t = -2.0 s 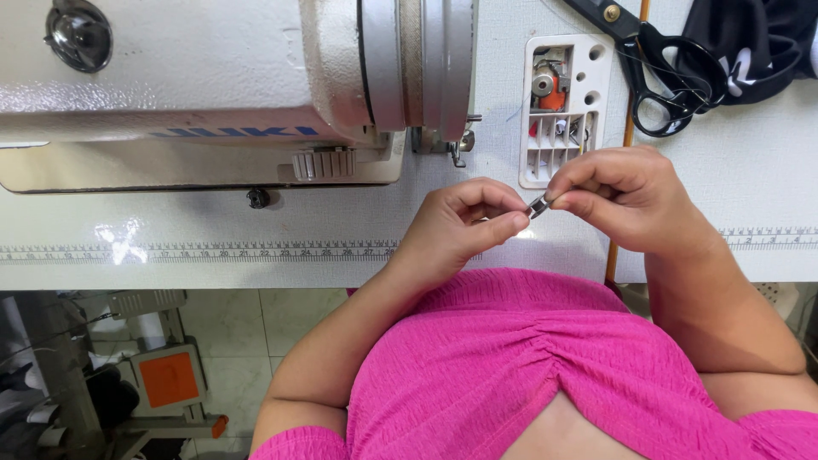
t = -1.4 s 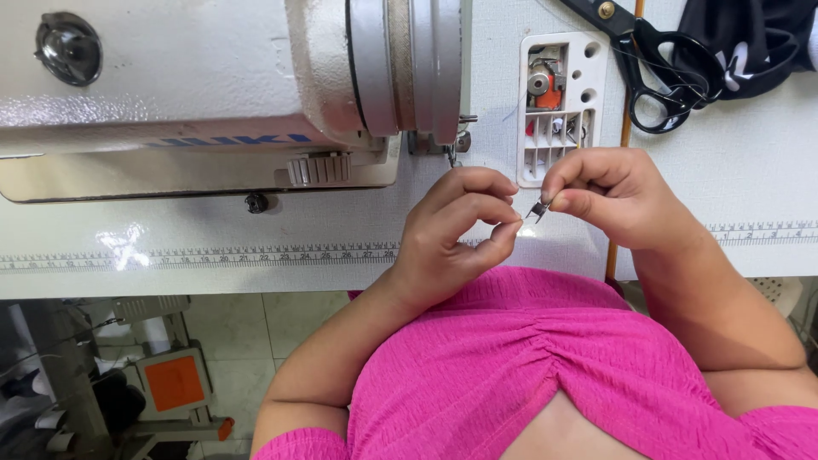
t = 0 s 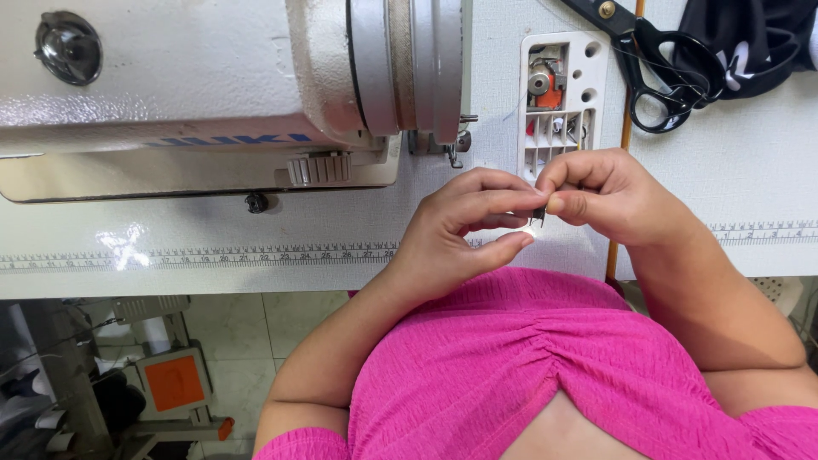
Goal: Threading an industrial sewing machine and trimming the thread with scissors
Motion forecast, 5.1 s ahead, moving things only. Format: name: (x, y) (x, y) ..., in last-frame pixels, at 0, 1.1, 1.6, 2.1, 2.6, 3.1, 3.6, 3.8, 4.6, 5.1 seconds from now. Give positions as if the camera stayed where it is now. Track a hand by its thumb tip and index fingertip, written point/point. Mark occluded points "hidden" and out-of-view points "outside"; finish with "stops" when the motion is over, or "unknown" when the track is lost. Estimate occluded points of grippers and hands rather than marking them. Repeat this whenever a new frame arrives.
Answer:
small metal bobbin: (538, 213) (515, 198) (521, 197) (524, 207) (527, 206) (516, 193) (524, 203) stops
thin dark thread: hidden (525, 211) (528, 203) (531, 196) (535, 192) (532, 189) (529, 187) (524, 185) (522, 179) (521, 175)
left hand: (529, 240)/(542, 197) (515, 209)/(514, 184) (513, 204)/(523, 188) (520, 219)/(529, 197) (522, 219)/(527, 195) (516, 207)/(511, 180) (520, 216)/(524, 189) (521, 215)/(520, 189) stops
right hand: (550, 202)/(542, 202) (537, 212)/(531, 209) (557, 229)/(545, 230) (553, 186)/(537, 198) (551, 194)/(541, 189) (520, 200)/(514, 203) (537, 181)/(531, 181) (524, 186)/(517, 183) (520, 188)/(516, 183) (526, 177)/(518, 176)

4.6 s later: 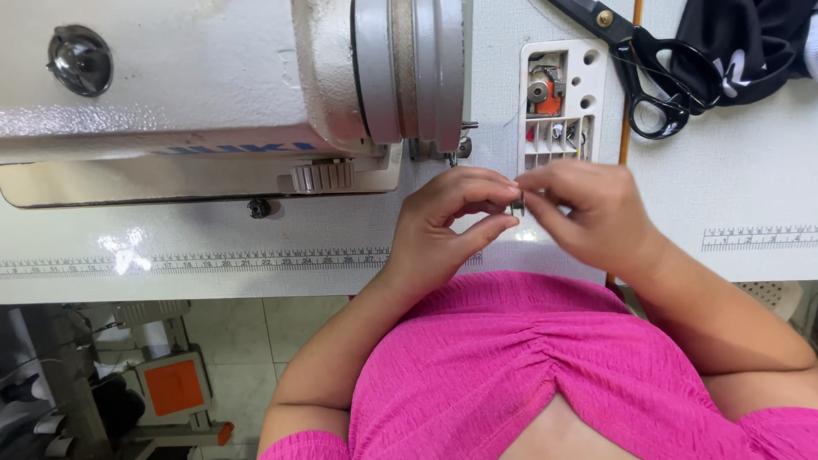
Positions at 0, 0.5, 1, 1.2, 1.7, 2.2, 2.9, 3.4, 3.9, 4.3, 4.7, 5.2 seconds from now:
thin dark thread: (519, 186) (518, 182) (525, 184) hidden hidden hidden (523, 184) (524, 180) (515, 209) (518, 181) (517, 193) (515, 206)
left hand: (515, 216)/(512, 189) (517, 219)/(515, 192) (523, 228)/(522, 203) (509, 211)/(505, 187) (510, 214)/(505, 186) (516, 217)/(512, 191) (521, 217)/(520, 185) (517, 213)/(517, 185) (508, 203)/(506, 179) (517, 216)/(517, 192) (519, 210)/(520, 189) (511, 212)/(512, 191)
right hand: (517, 195)/(513, 190) (523, 184)/(515, 183) (532, 183)/(525, 179) (515, 217)/(512, 216) (513, 211)/(507, 210) (522, 204)/(519, 207) (529, 181)/(522, 181) (536, 181)/(528, 180) (534, 211)/(522, 208) (523, 180)/(516, 174) (534, 190)/(525, 185) (522, 208)/(520, 207)

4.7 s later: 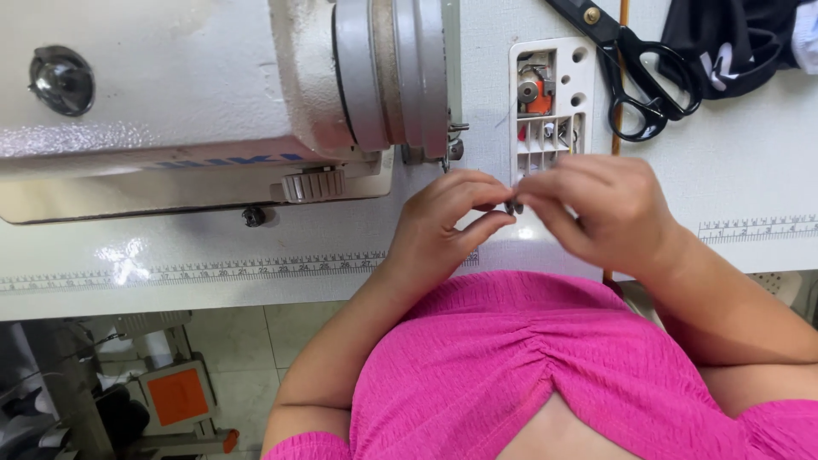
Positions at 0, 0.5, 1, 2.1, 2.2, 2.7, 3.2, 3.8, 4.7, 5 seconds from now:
small metal bobbin: (514, 206) (503, 205) (501, 203) (521, 221) (522, 221) (524, 238) (519, 241) (524, 259) (506, 263) (514, 275)
black tailor scissors: (624, 57) (624, 57) (624, 57) (624, 57) (624, 57) (624, 57) (624, 57) (617, 55) (645, 22) (651, 45)
thin dark thread: (508, 193) (507, 206) (506, 218) hidden hidden hidden hidden hidden hidden hidden
left hand: (510, 210)/(510, 190) (503, 213)/(503, 192) (498, 211)/(500, 190) (517, 233)/(522, 209) (522, 235)/(525, 208) (522, 253)/(525, 226) (515, 255)/(520, 229) (517, 271)/(527, 251) (501, 278)/(507, 257) (509, 293)/(515, 268)
right hand: (525, 190)/(515, 185) (514, 208)/(511, 208) (516, 219)/(516, 219) (524, 200)/(518, 204) (525, 201)/(520, 206) (549, 185)/(544, 180) (703, 48)/(710, 40) (651, 51)/(632, 6) (676, 6)/(684, 4) (581, 208)/(531, 200)

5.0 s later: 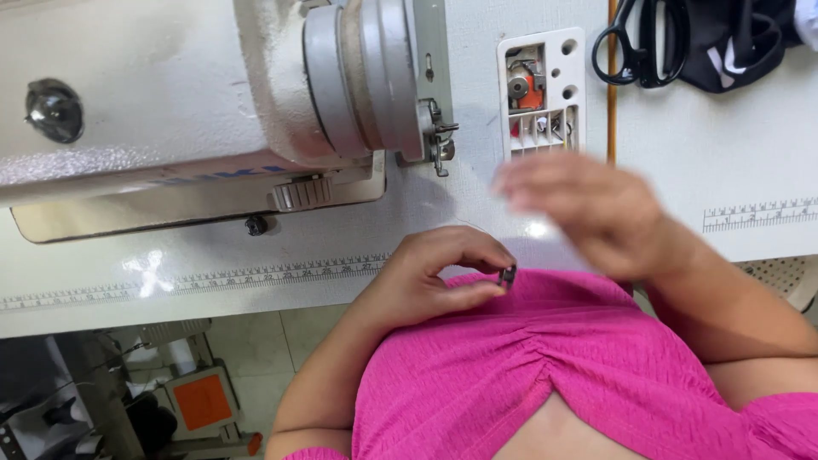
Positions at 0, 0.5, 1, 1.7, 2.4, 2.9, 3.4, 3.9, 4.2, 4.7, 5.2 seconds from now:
small metal bobbin: (506, 276) (503, 309) (545, 370) (503, 218) (556, 129) (466, 124) hidden hidden hidden hidden hidden
left hand: (502, 294)/(507, 269) (499, 328)/(505, 300) (526, 385)/(548, 356) (501, 235)/(498, 212) (487, 221)/(483, 186) (447, 207)/(449, 188) (443, 206)/(444, 190) (444, 210)/(442, 199) (444, 213)/(441, 203) (445, 217)/(438, 209) (443, 218)/(435, 217)
right hand: (567, 206)/(516, 201) (538, 277)/(509, 244) (584, 331)/(470, 258) (665, 148)/(679, 114) (538, 143)/(550, 110) (466, 136)/(466, 112) (459, 135)/(461, 115) (456, 126)/(461, 121) (455, 123)/(455, 118) (449, 124)/(448, 111) (450, 125)/(445, 120)

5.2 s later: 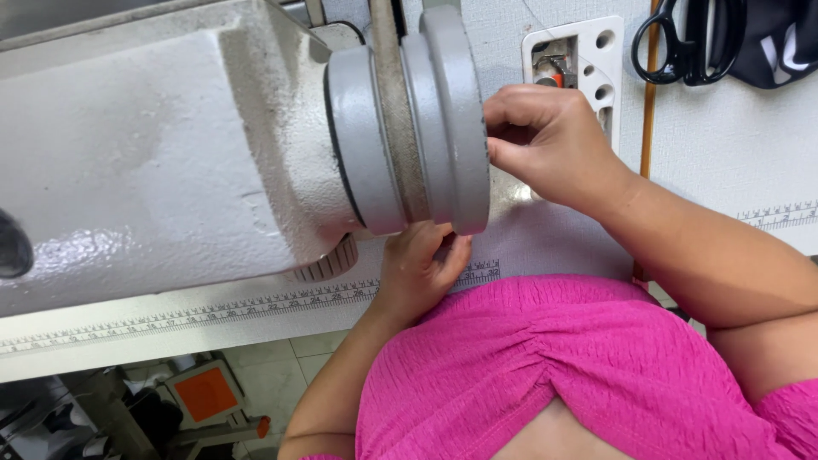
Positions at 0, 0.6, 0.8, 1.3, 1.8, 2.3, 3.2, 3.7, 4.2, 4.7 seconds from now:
left hand: (465, 237)/(456, 238) (469, 235)/(472, 223) (469, 236)/(473, 225) (468, 238)/(475, 228) (462, 235)/(465, 220) (440, 217)/(457, 204) (435, 218)/(413, 186) (439, 211)/(418, 175) (436, 211)/(420, 173) (431, 210)/(419, 176)
right hand: (476, 140)/(471, 137) (496, 153)/(474, 103) (490, 164)/(456, 117) (480, 158)/(481, 157) (500, 243)/(481, 236) (495, 256)/(477, 249) (470, 201)/(491, 190) (470, 176)/(491, 175) (454, 161)/(516, 128) (514, 210)/(519, 188)

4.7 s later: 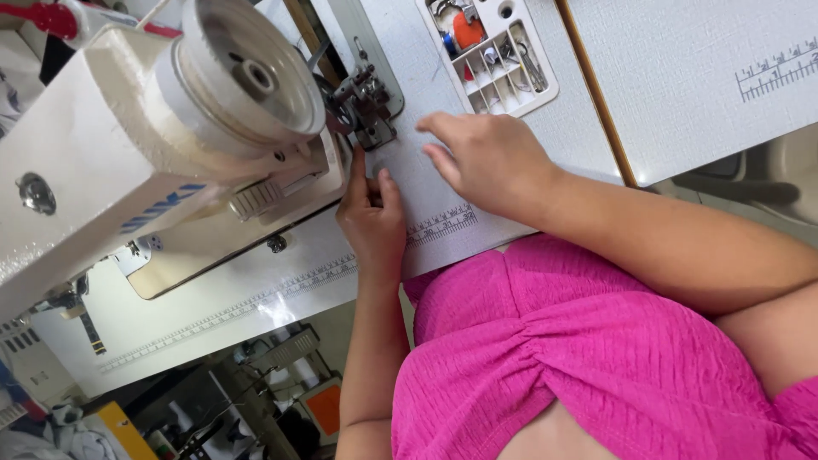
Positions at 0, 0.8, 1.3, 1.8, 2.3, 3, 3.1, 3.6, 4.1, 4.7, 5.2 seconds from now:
thin dark thread: hidden hidden (473, 132) (415, 178) (461, 132) (436, 168) (447, 160) (426, 176) (436, 176) stops
left hand: (381, 173)/(357, 146) (399, 159)/(409, 139) (388, 166)/(406, 160) (410, 174)/(433, 143) (411, 181)/(428, 138) (411, 181)/(429, 137) (410, 181)/(429, 137) (420, 179)/(435, 134) (417, 183)/(434, 136) (421, 180)/(436, 140) (424, 180)/(434, 139)
right hand: (425, 147)/(423, 126) (417, 189)/(400, 181) (511, 115)/(512, 115) (410, 177)/(412, 174) (482, 98)/(492, 105) (430, 172)/(440, 166) (439, 163)/(450, 154) (425, 174)/(430, 178) (430, 187)/(431, 172) (442, 185)/(446, 177) (439, 174)/(428, 170)

